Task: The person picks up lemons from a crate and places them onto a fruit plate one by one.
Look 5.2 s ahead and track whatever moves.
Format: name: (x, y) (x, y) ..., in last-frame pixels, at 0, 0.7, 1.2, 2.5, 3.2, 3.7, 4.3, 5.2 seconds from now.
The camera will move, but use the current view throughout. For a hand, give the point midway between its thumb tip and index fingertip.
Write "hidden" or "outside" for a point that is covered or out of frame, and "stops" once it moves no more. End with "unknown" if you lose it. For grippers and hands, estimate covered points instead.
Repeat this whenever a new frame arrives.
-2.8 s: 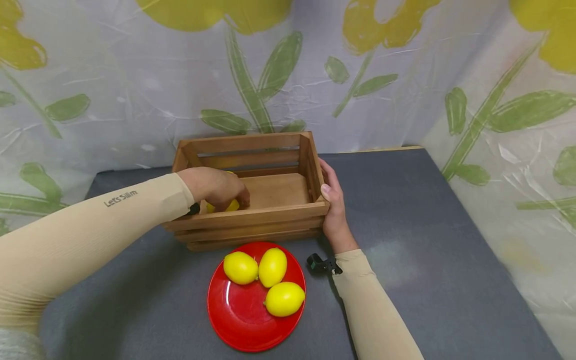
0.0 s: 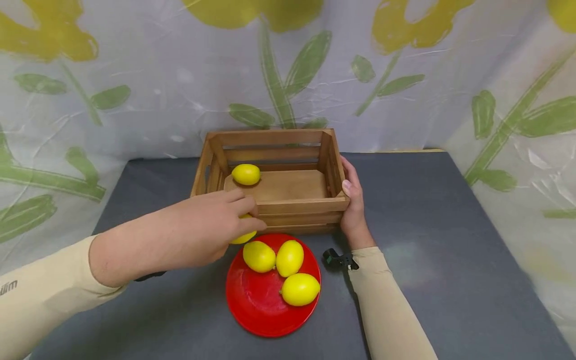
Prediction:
yellow lemon: (240, 231) (250, 279) (250, 283) stops
left hand: (239, 239) (249, 291) (251, 300) (256, 291) (265, 223) (260, 176) (255, 171) (249, 173)

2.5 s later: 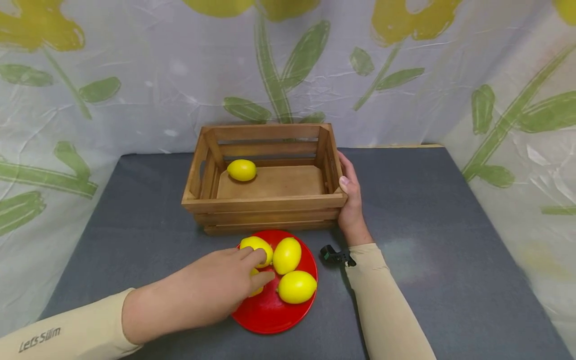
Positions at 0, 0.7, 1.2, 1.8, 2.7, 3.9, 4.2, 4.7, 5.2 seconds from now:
left hand: (252, 290) (261, 221) (256, 173) (251, 167) (244, 169) (242, 177) (244, 176) (248, 170) (247, 176)

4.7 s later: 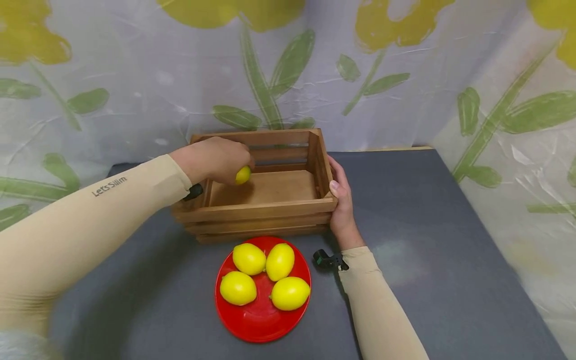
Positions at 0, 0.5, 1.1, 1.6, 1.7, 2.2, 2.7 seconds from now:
yellow lemon: (239, 174) (239, 178) (251, 219) (258, 283) (258, 293) (262, 316) (263, 321)
left hand: (239, 176) (237, 183) (248, 219) (258, 284) (258, 294) (266, 320) (264, 330)

